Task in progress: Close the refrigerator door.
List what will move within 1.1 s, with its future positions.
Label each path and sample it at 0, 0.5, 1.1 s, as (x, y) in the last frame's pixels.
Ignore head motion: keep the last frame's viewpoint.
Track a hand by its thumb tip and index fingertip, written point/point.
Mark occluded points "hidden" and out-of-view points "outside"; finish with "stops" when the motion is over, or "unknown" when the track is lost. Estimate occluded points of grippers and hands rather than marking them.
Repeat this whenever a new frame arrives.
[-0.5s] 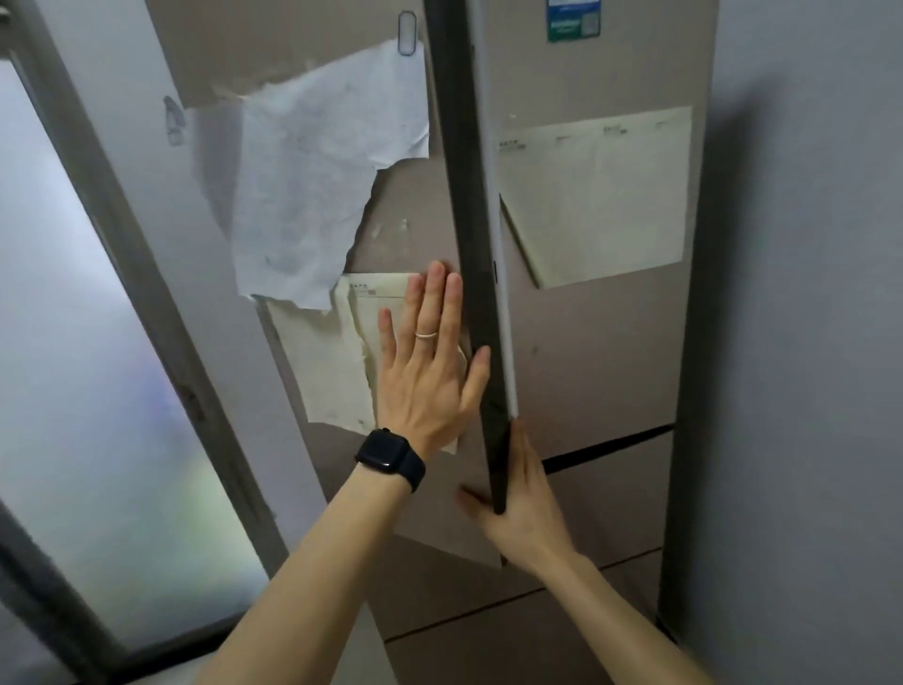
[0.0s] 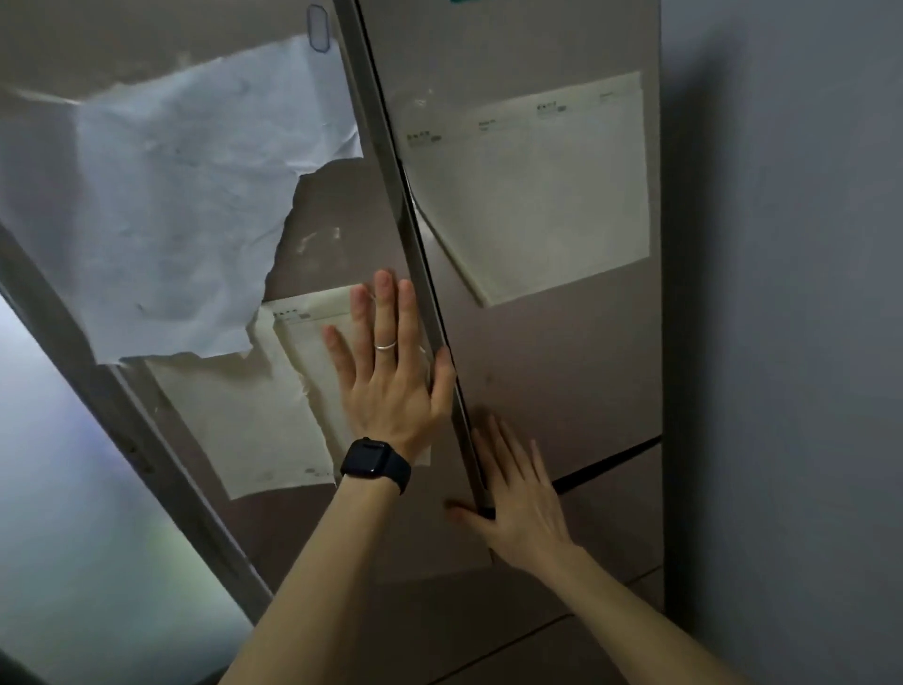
brown refrigerator door with torn papers: (279, 268) (299, 260) (304, 259)
left hand: (439, 345)/(399, 282) (451, 326)/(411, 275) (447, 312)/(407, 267)
right hand: (446, 500)/(480, 422) (456, 470)/(489, 413) (486, 478)/(490, 423)

